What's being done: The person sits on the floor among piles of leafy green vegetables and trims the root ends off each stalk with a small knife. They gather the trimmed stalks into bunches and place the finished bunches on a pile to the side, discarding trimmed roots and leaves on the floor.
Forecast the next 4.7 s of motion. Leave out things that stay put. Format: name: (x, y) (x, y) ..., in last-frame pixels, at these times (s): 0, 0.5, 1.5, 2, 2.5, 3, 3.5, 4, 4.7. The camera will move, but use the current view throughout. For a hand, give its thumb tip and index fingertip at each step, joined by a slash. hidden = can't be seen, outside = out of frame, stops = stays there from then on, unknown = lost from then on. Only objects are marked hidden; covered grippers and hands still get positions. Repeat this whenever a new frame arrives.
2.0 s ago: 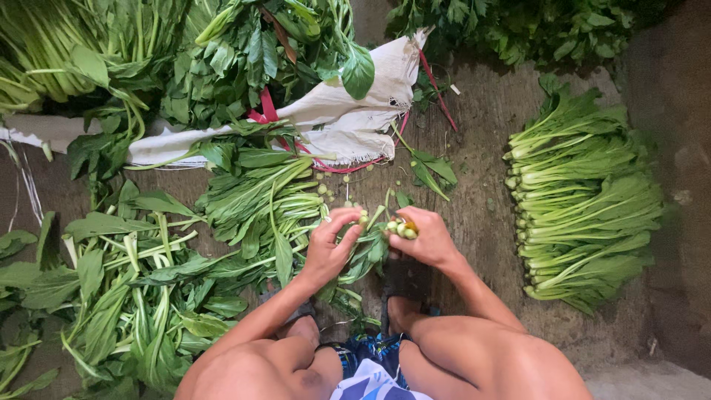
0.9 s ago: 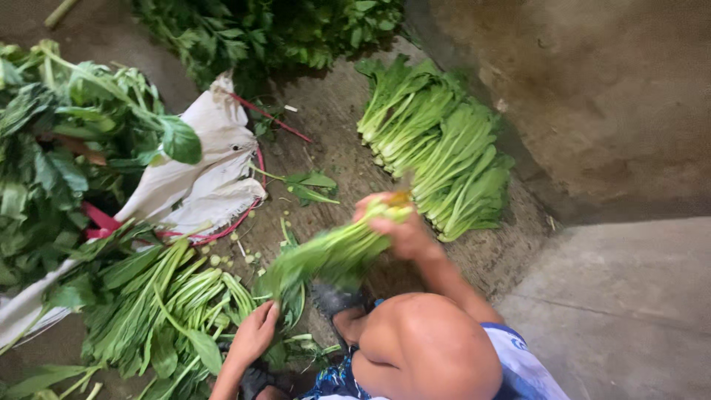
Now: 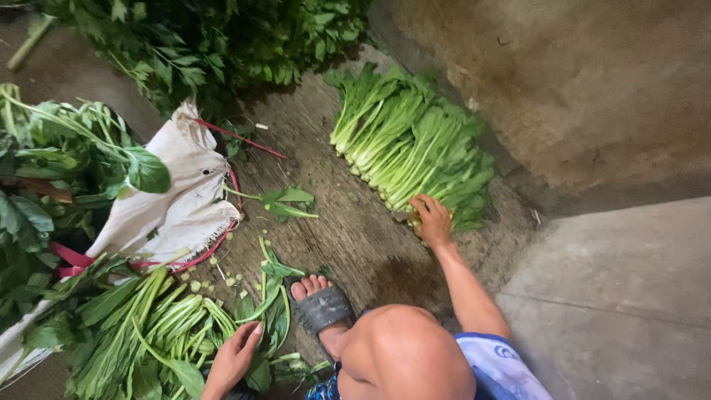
small yellow-handled knife: (414, 220) (414, 220) (286, 254) (282, 244) (319, 260) (335, 220) (464, 254) (436, 226) (396, 165)
stack of trimmed greens: (409, 144) (409, 144) (409, 144) (409, 144) (409, 144) (409, 144) (411, 147) (413, 138) (386, 90)
right hand: (415, 218)/(407, 197) (400, 224)/(414, 198) (269, 267)/(266, 265) (271, 259)/(269, 258) (302, 279)/(302, 279) (318, 218)/(312, 211) (467, 223)/(466, 225) (450, 195)/(443, 197) (412, 126)/(396, 125)

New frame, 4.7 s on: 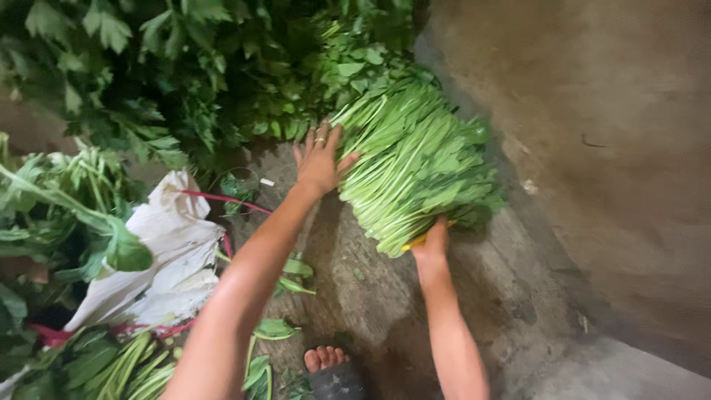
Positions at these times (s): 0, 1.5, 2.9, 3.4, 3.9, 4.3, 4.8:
small yellow-handled knife: (417, 241) (265, 380) outside (254, 360) (287, 337) (286, 333) (244, 374)
stack of trimmed greens: (416, 164) (386, 185) stops
bunch of trimmed greens: hidden outside outside (229, 387) (287, 365) (287, 354) (238, 385)
leafy green stalk: hidden hidden hidden hidden hidden (132, 385) outside
left hand: (361, 155)/(339, 119) outside outside/(224, 393) outside/(210, 379) (207, 383)/(215, 374) (151, 353)/(141, 334) outside/(125, 398)
right hand: (445, 200)/(427, 189) (253, 371)/(257, 376) (211, 394)/(231, 392) (244, 380)/(244, 365) (277, 361)/(279, 354) (277, 362)/(279, 348) (227, 399)/(233, 386)

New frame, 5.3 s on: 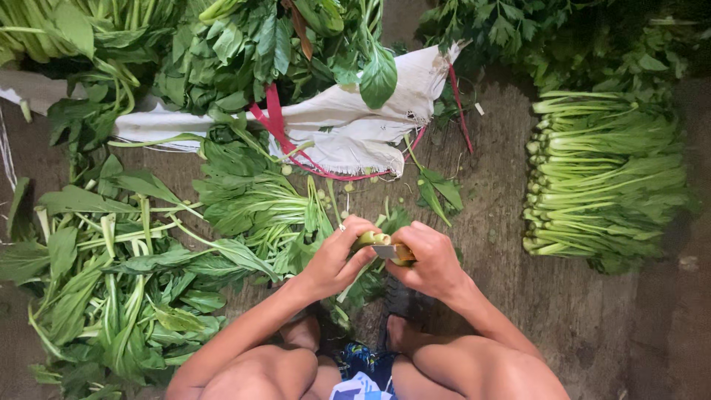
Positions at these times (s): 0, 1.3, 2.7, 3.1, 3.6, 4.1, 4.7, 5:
small yellow-handled knife: (398, 253) (444, 233) (411, 245) (390, 257) (399, 245) (458, 226) (391, 249) (392, 246)
bunch of trimmed greens: (400, 262) (425, 249) (401, 251) (390, 263) (391, 251) (409, 249) (389, 255) (390, 254)
leafy green stalk: (370, 240) (234, 236) hidden hidden hidden hidden hidden hidden
handful of leafy stalks: hidden hidden (342, 232) (353, 245) (358, 250) (363, 243) (373, 240) (375, 241)
left hand: (375, 251)/(376, 232) (249, 239)/(240, 225) (358, 243)/(344, 225) (371, 257)/(369, 246) (375, 260)/(373, 246) (373, 257)/(379, 228) (371, 255)/(382, 222) (373, 255)/(386, 228)
right hand: (389, 260)/(397, 246) (410, 244)/(415, 238) (383, 256)/(397, 250) (376, 267)/(385, 253) (382, 259)/(391, 248) (419, 239)/(422, 232) (386, 256)/(388, 235) (391, 250)/(393, 231)

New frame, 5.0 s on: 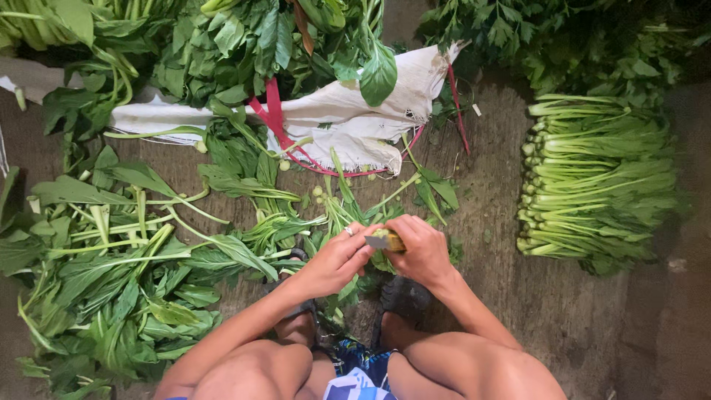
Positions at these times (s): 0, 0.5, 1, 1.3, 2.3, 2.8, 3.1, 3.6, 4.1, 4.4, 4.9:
small yellow-handled knife: (389, 242) (425, 230) (441, 230) (465, 230) (391, 242) (395, 243) (412, 237) (425, 233) (478, 228) (471, 235) (441, 241)
bunch of trimmed greens: (387, 250) (413, 243) (406, 251) (422, 248) (386, 252) (388, 251) (398, 248) (399, 245) (411, 245) (420, 248) (402, 259)
thin leafy green stalk: hidden hidden hidden (290, 204) (362, 232) (362, 230) (367, 231) (379, 236) hidden hidden hidden
handful of leafy stalks: hidden hidden hidden hidden hidden hidden hidden hidden hidden (286, 222) (328, 231)
left hand: (370, 251)/(383, 225) (374, 248)/(372, 224) (363, 232)/(368, 212) (295, 200)/(284, 184) (368, 240)/(372, 229) (366, 239)/(370, 228) (369, 239)/(371, 226) (376, 243)/(382, 229) (253, 199)/(238, 180) (296, 223)/(286, 213) (332, 241)/(333, 226)
right hand: (387, 246)/(389, 228) (392, 254)/(398, 235) (403, 246)/(409, 239) (422, 242)/(430, 233) (374, 260)/(380, 238) (376, 255)/(383, 242) (380, 255)/(382, 238) (389, 249)/(391, 234) (440, 236)/(443, 220) (428, 239)/(434, 228) (397, 257)/(403, 246)

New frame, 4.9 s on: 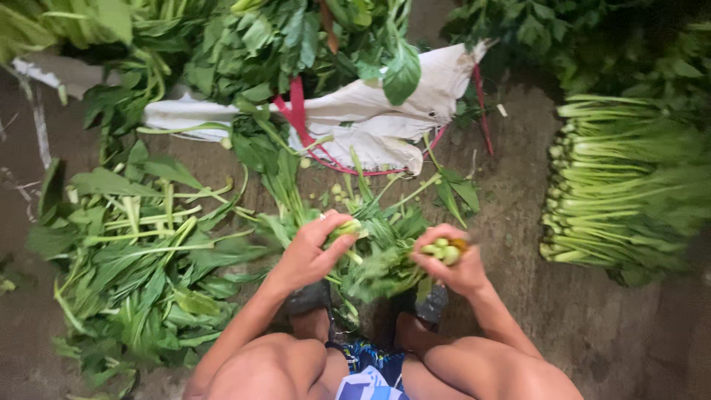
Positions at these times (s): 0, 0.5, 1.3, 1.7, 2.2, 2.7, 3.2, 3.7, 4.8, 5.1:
small yellow-handled knife: (461, 243) (404, 254) (451, 231) (462, 232) (446, 234) (615, 251) (550, 241) (531, 238) (441, 252) (420, 250)
bunch of trimmed greens: (420, 260) (397, 262) (428, 241) (436, 244) (421, 242) (494, 236) (476, 248) (469, 250) (428, 253) (419, 258)
handful of leafy stalks: (347, 229) (379, 239) (371, 221) (359, 209) (398, 240) hidden hidden hidden hidden hidden
handful of long leafy stalks: hidden hidden hidden hidden hidden hidden (250, 181) (260, 192) (373, 245) (384, 242)
left hand: (351, 239)/(352, 224) (388, 251)/(387, 235) (370, 228)/(370, 211) (353, 216)/(354, 204) (393, 241)/(399, 235) (368, 242)/(371, 230) (276, 242)/(293, 216) (287, 246)/(296, 227) (385, 256)/(379, 240) (396, 251)/(390, 236)
right hand: (415, 257)/(422, 246) (388, 268)/(392, 245) (412, 247)/(417, 227) (420, 252)/(426, 228) (403, 246)/(413, 230) (542, 246)/(555, 237) (498, 245)/(511, 231) (477, 247)/(490, 230) (423, 261)/(431, 239) (408, 261)/(415, 241)

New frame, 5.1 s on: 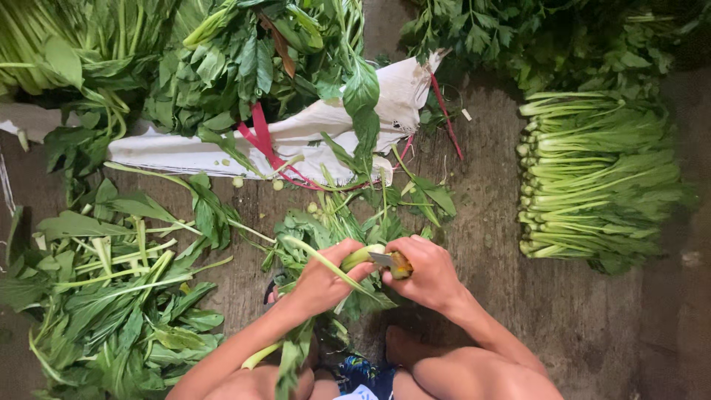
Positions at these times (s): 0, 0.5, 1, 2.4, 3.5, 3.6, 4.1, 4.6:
small yellow-handled knife: (396, 263) (394, 258) (432, 242) (704, 315) hidden hidden hidden (537, 280)
bunch of trimmed greens: (396, 271) (394, 263) (415, 251) (564, 279) outside outside (588, 283) (594, 282)
handful of long leafy stalks: (358, 259) (363, 255) (351, 243) hidden hidden hidden hidden hidden
left hand: (370, 267)/(364, 253) (376, 265)/(370, 254) (369, 261)/(365, 245) (205, 253)/(186, 252) (320, 268)/(310, 244) (322, 271)/(312, 248) (321, 276)/(308, 257) (329, 225)/(316, 230)
right hand: (385, 276)/(390, 254) (384, 268)/(390, 245) (396, 263)/(403, 245) (645, 302)/(646, 285) outside (643, 315)/(666, 307) (527, 282)/(532, 262) (519, 268)/(539, 260)

